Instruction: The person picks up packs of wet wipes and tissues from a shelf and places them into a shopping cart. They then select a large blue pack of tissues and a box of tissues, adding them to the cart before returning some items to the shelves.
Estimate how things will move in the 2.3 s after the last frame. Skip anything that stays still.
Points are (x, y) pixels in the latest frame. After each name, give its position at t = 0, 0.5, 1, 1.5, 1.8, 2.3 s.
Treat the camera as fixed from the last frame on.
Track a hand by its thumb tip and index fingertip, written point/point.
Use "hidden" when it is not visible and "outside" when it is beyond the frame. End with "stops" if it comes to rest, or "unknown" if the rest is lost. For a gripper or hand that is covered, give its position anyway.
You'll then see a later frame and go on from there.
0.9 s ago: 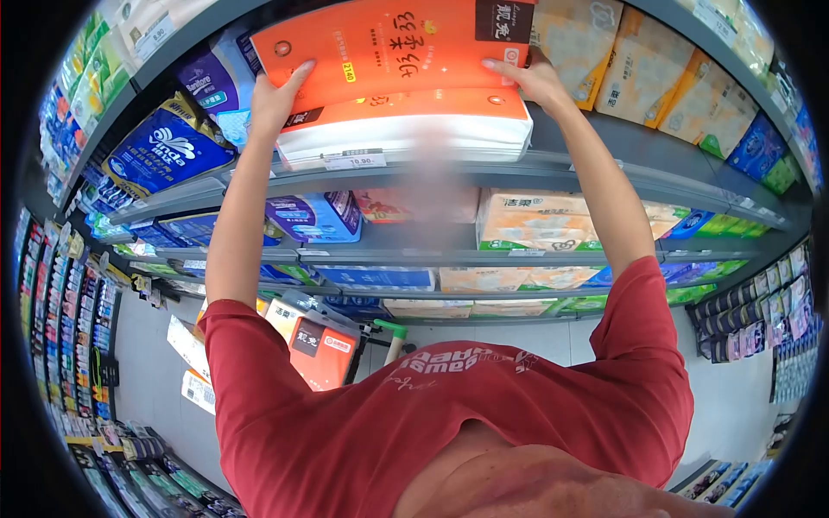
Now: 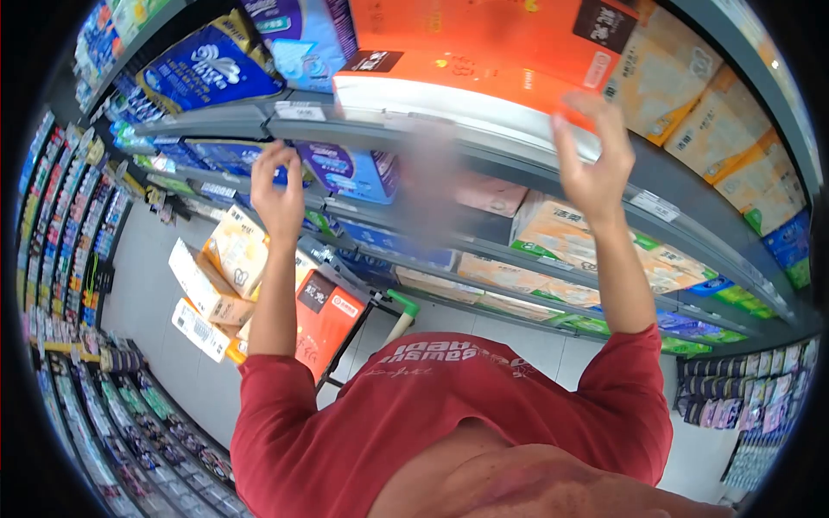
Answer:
large orange tissue pack: (323, 326) (323, 326) (269, 354) (269, 351) (271, 338) (346, 281)
left hand: (295, 163)/(291, 155) (236, 352)/(229, 352) (265, 387)/(268, 385) (262, 391)/(265, 385) (245, 381)/(247, 370) (230, 276)/(232, 251)
right hand: (554, 120)/(567, 103) (363, 290)/(362, 275) (327, 309)/(333, 300) (326, 314)/(329, 303) (325, 309)/(346, 283) (430, 276)/(460, 209)

